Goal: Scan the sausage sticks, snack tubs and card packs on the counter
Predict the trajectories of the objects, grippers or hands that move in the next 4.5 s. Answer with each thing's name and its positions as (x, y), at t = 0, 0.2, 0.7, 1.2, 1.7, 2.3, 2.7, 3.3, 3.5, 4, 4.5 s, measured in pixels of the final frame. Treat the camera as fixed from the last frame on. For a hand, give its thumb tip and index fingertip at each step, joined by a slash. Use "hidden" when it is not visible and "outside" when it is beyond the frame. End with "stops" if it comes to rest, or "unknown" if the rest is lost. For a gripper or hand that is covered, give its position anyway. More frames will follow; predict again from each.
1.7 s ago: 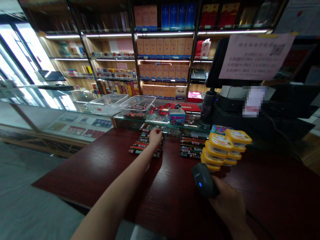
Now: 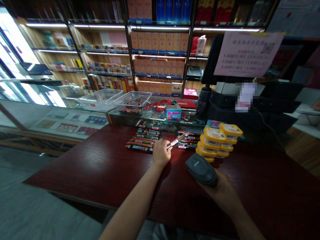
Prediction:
black handheld barcode scanner: (201, 169) (201, 169) (197, 171) (195, 173) (195, 172) (197, 170) (197, 170) (197, 170) (199, 168) (201, 170) (195, 169)
dark-wrapped sausage stick: (177, 141) (177, 140) (168, 131) (140, 122) stops
dark-wrapped sausage stick: (187, 147) (187, 147) (187, 147) (187, 147) (187, 147) (189, 147) (183, 148) (180, 148) (181, 140) (172, 142) (173, 140)
left hand: (170, 147)/(170, 146) (170, 147)/(170, 145) (157, 136)/(161, 132) (142, 129)/(144, 128) (143, 129)/(145, 128) (182, 149)/(183, 146) (173, 149)/(173, 147) (171, 151)/(172, 149) (171, 148)/(172, 145) (170, 146)/(171, 144) (165, 142)/(167, 138)

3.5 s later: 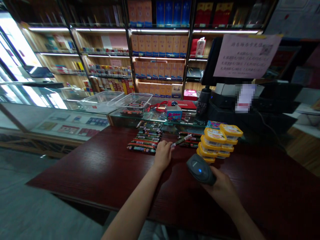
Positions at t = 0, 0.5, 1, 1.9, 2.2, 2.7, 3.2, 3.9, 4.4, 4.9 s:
dark-wrapped sausage stick: (182, 141) (173, 142) (174, 140) (140, 125) (141, 125) hidden hidden hidden hidden hidden
dark-wrapped sausage stick: (189, 145) (189, 145) (189, 145) (189, 145) (189, 145) (189, 145) (187, 147) (181, 149) (178, 142) (177, 142)
left hand: (172, 148)/(173, 145) (171, 146)/(172, 145) (166, 143)/(168, 139) (141, 132)/(142, 133) (143, 132)/(143, 133) (178, 145)/(181, 143) (177, 148)/(176, 147) (175, 154)/(174, 153) (172, 150)/(172, 148) (172, 149)/(172, 147)

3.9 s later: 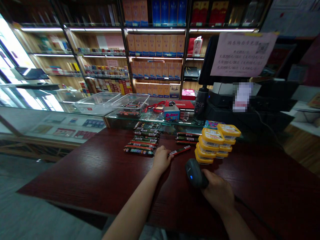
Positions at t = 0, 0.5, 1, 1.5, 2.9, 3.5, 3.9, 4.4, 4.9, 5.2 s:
dark-wrapped sausage stick: (179, 151) (176, 144) (174, 144) (177, 142) (136, 127) hidden hidden hidden hidden hidden
red and black sausage stick: (186, 142) (186, 142) (186, 142) (186, 142) (186, 142) (186, 142) (186, 142) (182, 140) (174, 145) (174, 143)
left hand: (173, 156)/(172, 155) (170, 152)/(170, 149) (170, 151)/(170, 149) (169, 151)/(170, 147) (136, 137)/(138, 136) (169, 143)/(173, 139) (183, 140)/(184, 138) (174, 147)/(174, 145) (169, 153)/(168, 150) (168, 152)/(168, 149)
right hand: (204, 181)/(200, 175) (198, 180)/(196, 171) (198, 183)/(196, 177) (206, 181)/(201, 172) (204, 182)/(198, 177) (203, 181)/(199, 173) (205, 182)/(198, 173) (204, 181)/(200, 174) (201, 181)/(199, 174) (198, 181)/(196, 172)

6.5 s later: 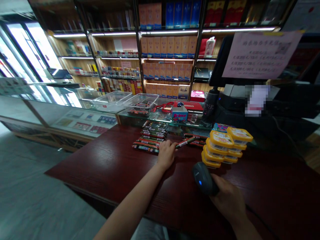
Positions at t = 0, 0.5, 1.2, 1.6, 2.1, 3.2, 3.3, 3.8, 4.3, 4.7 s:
red and black sausage stick: (185, 143) (151, 134) (146, 132) hidden hidden hidden hidden hidden hidden hidden
green and black sausage stick: hidden hidden (193, 143) (193, 143) (193, 143) (182, 143) (180, 143) (179, 144) (180, 143) (175, 138)
left hand: (176, 149)/(177, 145) (146, 136)/(149, 134) (145, 138)/(147, 136) (165, 140)/(168, 138) (188, 145)/(190, 141) (174, 152)/(175, 150) (174, 152)/(174, 149) (174, 151)/(174, 149) (173, 151)/(174, 147) (163, 143)/(168, 138)
right hand: (214, 187)/(208, 178) (213, 188)/(208, 179) (212, 188)/(207, 179) (212, 187)/(206, 179) (212, 186)/(207, 178) (211, 187)/(207, 177) (209, 187)/(206, 176) (208, 191)/(204, 181) (213, 184)/(209, 177) (214, 189)/(208, 180)

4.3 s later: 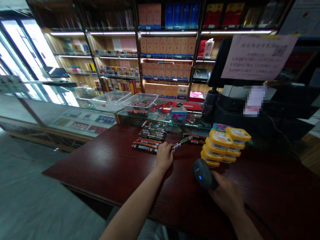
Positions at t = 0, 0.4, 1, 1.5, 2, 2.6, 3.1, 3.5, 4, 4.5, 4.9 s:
green and black sausage stick: (181, 143) (175, 137) (146, 135) (149, 136) hidden hidden hidden hidden hidden hidden hidden
red and black sausage stick: (197, 142) (197, 142) (197, 142) (197, 142) (197, 142) (196, 141) (185, 146) (183, 143) (182, 144) (184, 143) (160, 137)
left hand: (173, 150)/(174, 147) (163, 142)/(168, 138) (140, 141)/(145, 136) (141, 140)/(145, 135) (168, 144)/(173, 140) (189, 143)/(190, 142) (177, 152)/(176, 151) (175, 151)/(175, 150) (175, 151)/(175, 150) (174, 149)/(175, 147) (149, 140)/(153, 138)

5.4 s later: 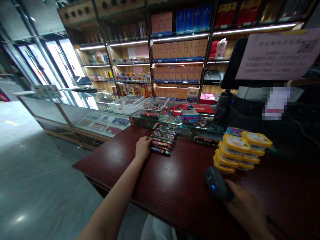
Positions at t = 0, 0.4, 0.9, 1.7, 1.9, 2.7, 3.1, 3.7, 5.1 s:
black handheld barcode scanner: (217, 183) (217, 183) (217, 182) (214, 182) (215, 182) (217, 179) (221, 180) (220, 176) (220, 185)
red and black sausage stick: (206, 141) (206, 141) (206, 141) (206, 141) (209, 140) (191, 144) (193, 144) (193, 144) (160, 147)
left hand: (150, 144)/(154, 140) (149, 144)/(153, 136) (164, 144)/(168, 137) (199, 138)/(201, 137) (199, 137)/(200, 139) (185, 152)/(185, 150) (185, 152)/(186, 151) (184, 152)/(186, 149) (153, 151)/(155, 143)
right hand: (228, 193)/(222, 184) (227, 193)/(222, 184) (227, 191)/(222, 183) (227, 191)/(220, 182) (227, 191)/(219, 182) (225, 190)/(220, 178) (223, 192)/(218, 180) (227, 187)/(224, 177) (229, 193)/(225, 182)

